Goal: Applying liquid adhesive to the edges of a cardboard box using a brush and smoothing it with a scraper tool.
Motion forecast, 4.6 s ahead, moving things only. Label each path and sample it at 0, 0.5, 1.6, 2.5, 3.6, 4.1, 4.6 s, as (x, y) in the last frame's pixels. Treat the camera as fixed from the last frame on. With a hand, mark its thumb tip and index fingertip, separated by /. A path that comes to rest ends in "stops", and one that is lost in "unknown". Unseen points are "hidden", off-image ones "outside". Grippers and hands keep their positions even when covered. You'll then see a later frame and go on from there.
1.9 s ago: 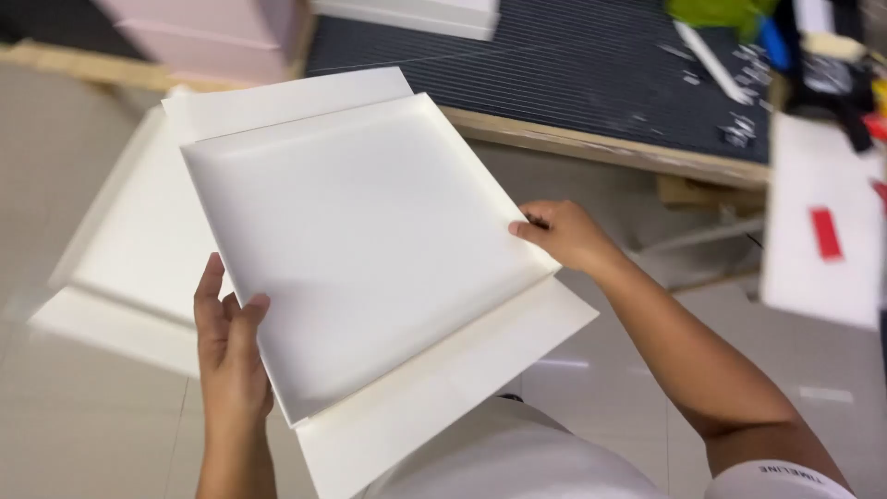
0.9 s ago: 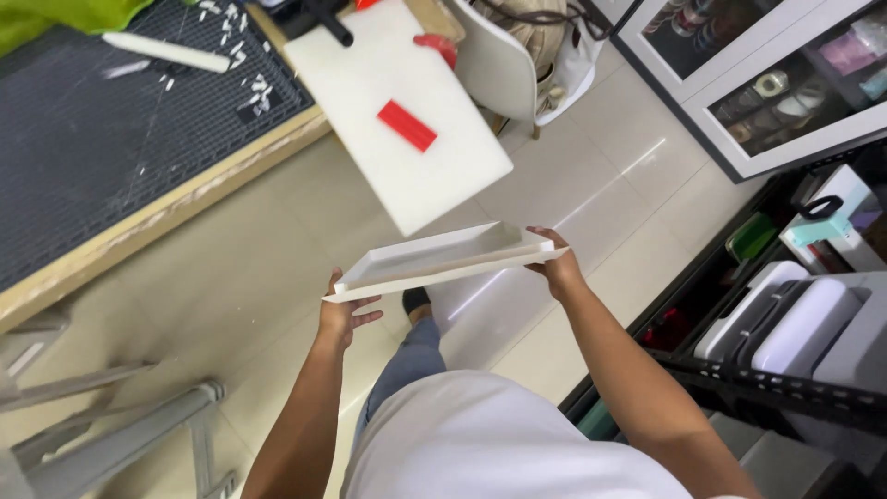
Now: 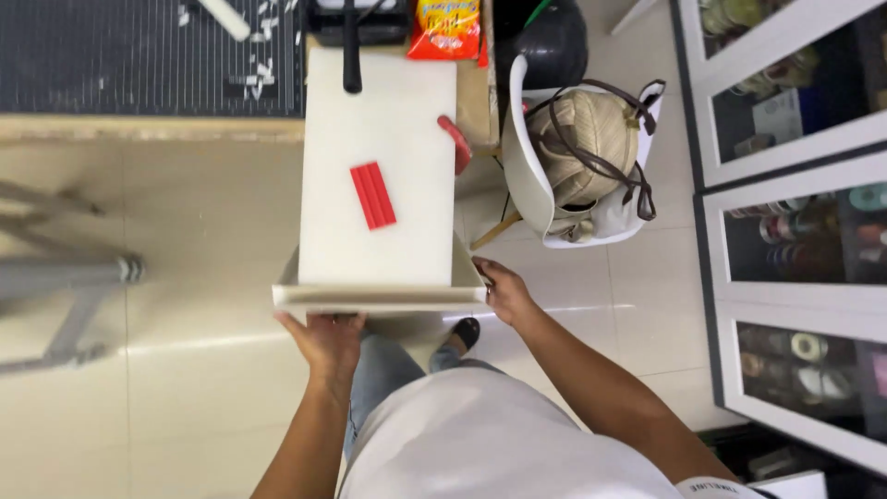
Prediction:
white cardboard box with paper flaps: (380, 295) (387, 289) (411, 291) (428, 277) (420, 286) (419, 292) (418, 295)
thin dark glue brush: hidden hidden (475, 22) outside outside outside outside
left hand: (278, 310)/(316, 283) (337, 279)/(307, 290) (408, 241)/(346, 278) (421, 257)/(388, 266) (415, 268)/(378, 296) (418, 278)/(380, 302) (411, 291)/(396, 287)
right hand: (481, 261)/(474, 257) (439, 279)/(435, 255) (467, 137)/(466, 132) outside outside outside outside

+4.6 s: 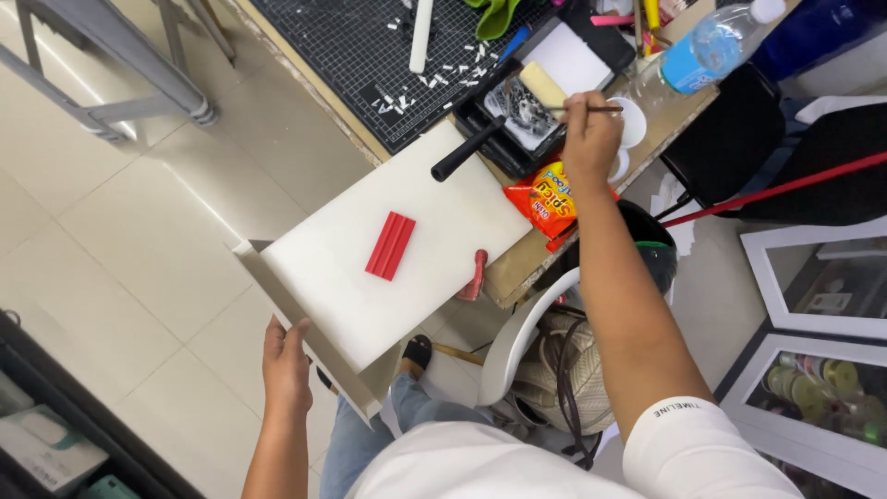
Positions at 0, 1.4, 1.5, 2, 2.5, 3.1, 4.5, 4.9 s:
thin dark glue brush: (577, 109) (384, 242) (300, 280) (266, 308) (412, 236) (597, 55) (272, 315) (303, 377)
left hand: (302, 324)/(298, 307) (292, 314)/(289, 311) (288, 316)/(289, 313) (287, 315)/(300, 313) (291, 316)/(297, 312) (281, 326)/(286, 342) (289, 319)/(296, 312) (284, 323)/(298, 316)
right hand: (579, 97)/(566, 106) (392, 226)/(385, 232) (302, 267)/(301, 269) (264, 294)/(275, 301) (450, 225)/(429, 240) (588, 42)/(592, 57) (273, 295)/(287, 307) (308, 352)/(324, 361)

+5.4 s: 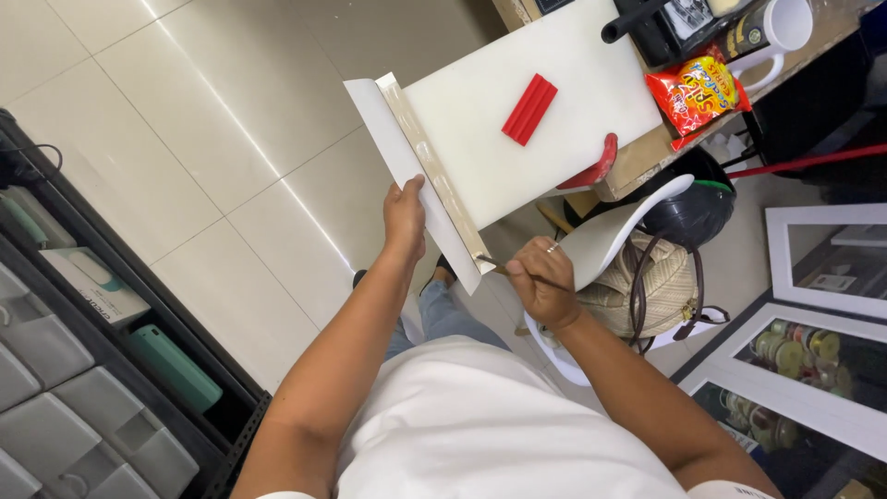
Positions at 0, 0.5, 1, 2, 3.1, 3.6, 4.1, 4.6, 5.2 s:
thin dark glue brush: (527, 274) (508, 260) (513, 279) (517, 289) (526, 288) (552, 266) (565, 246) (562, 250) (555, 222)
right hand: (512, 258)/(511, 275) (496, 253)/(492, 257) (502, 276)/(501, 281) (501, 288)/(502, 290) (513, 284)/(509, 287) (550, 250)/(541, 267) (562, 225)/(552, 245) (558, 232)/(549, 250) (548, 202)/(540, 222)

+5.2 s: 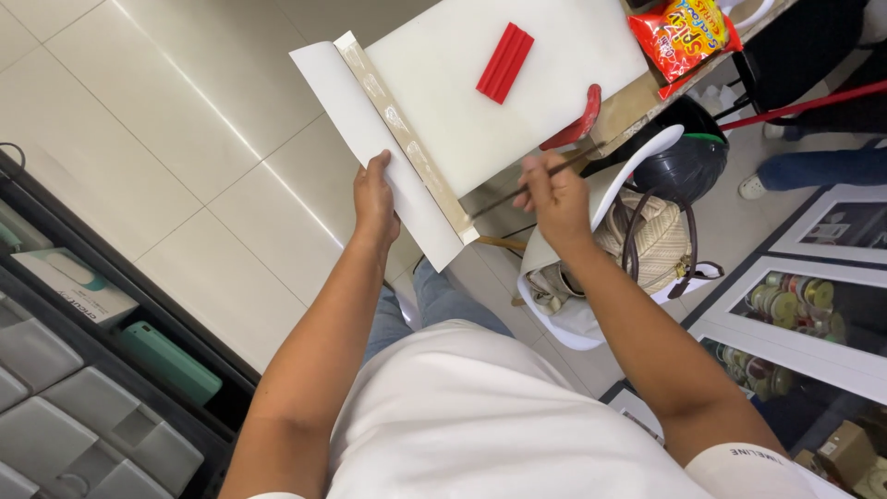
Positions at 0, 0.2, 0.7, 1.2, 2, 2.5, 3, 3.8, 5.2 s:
thin dark glue brush: (536, 182) (532, 171) (512, 221) (498, 229) (459, 94) (448, 172) (488, 191) outside (465, 175)
right hand: (528, 160)/(521, 183) (528, 152)/(521, 171) (491, 212)/(493, 219) (478, 224)/(479, 231) (439, 77)/(452, 108) (430, 174)/(437, 182) (471, 187)/(483, 201) outside (443, 170)/(456, 185)

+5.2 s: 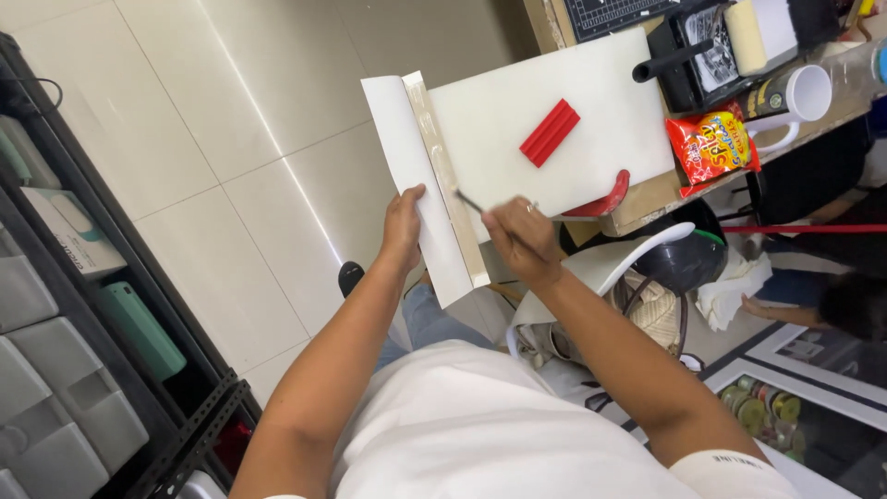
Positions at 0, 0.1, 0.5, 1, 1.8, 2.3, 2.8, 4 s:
thin dark glue brush: (499, 226) (518, 256) (526, 250) (538, 286) (530, 282) (511, 284) (539, 283) (495, 160)
right hand: (481, 216)/(488, 232) (499, 243)/(508, 263) (507, 232)/(505, 249) (522, 270)/(522, 287) (504, 263)/(507, 275) (499, 281)/(497, 287) (532, 263)/(529, 288) (481, 146)/(484, 165)

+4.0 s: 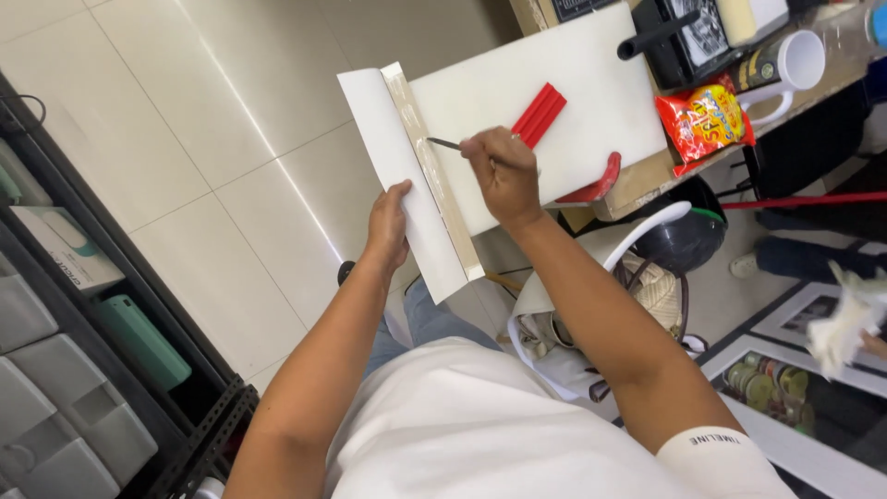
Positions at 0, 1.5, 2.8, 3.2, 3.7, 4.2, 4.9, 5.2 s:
thin dark glue brush: (480, 154) (491, 177) (455, 61) (448, 115) (441, 82) (446, 98) (446, 25) (442, 21)
right hand: (463, 140)/(469, 159) (466, 162)/(472, 183) (428, 38)/(443, 78) (421, 102)/(445, 124) (413, 69)/(429, 90) (420, 81)/(440, 107) (420, 2)/(433, 48) outside/(433, 40)

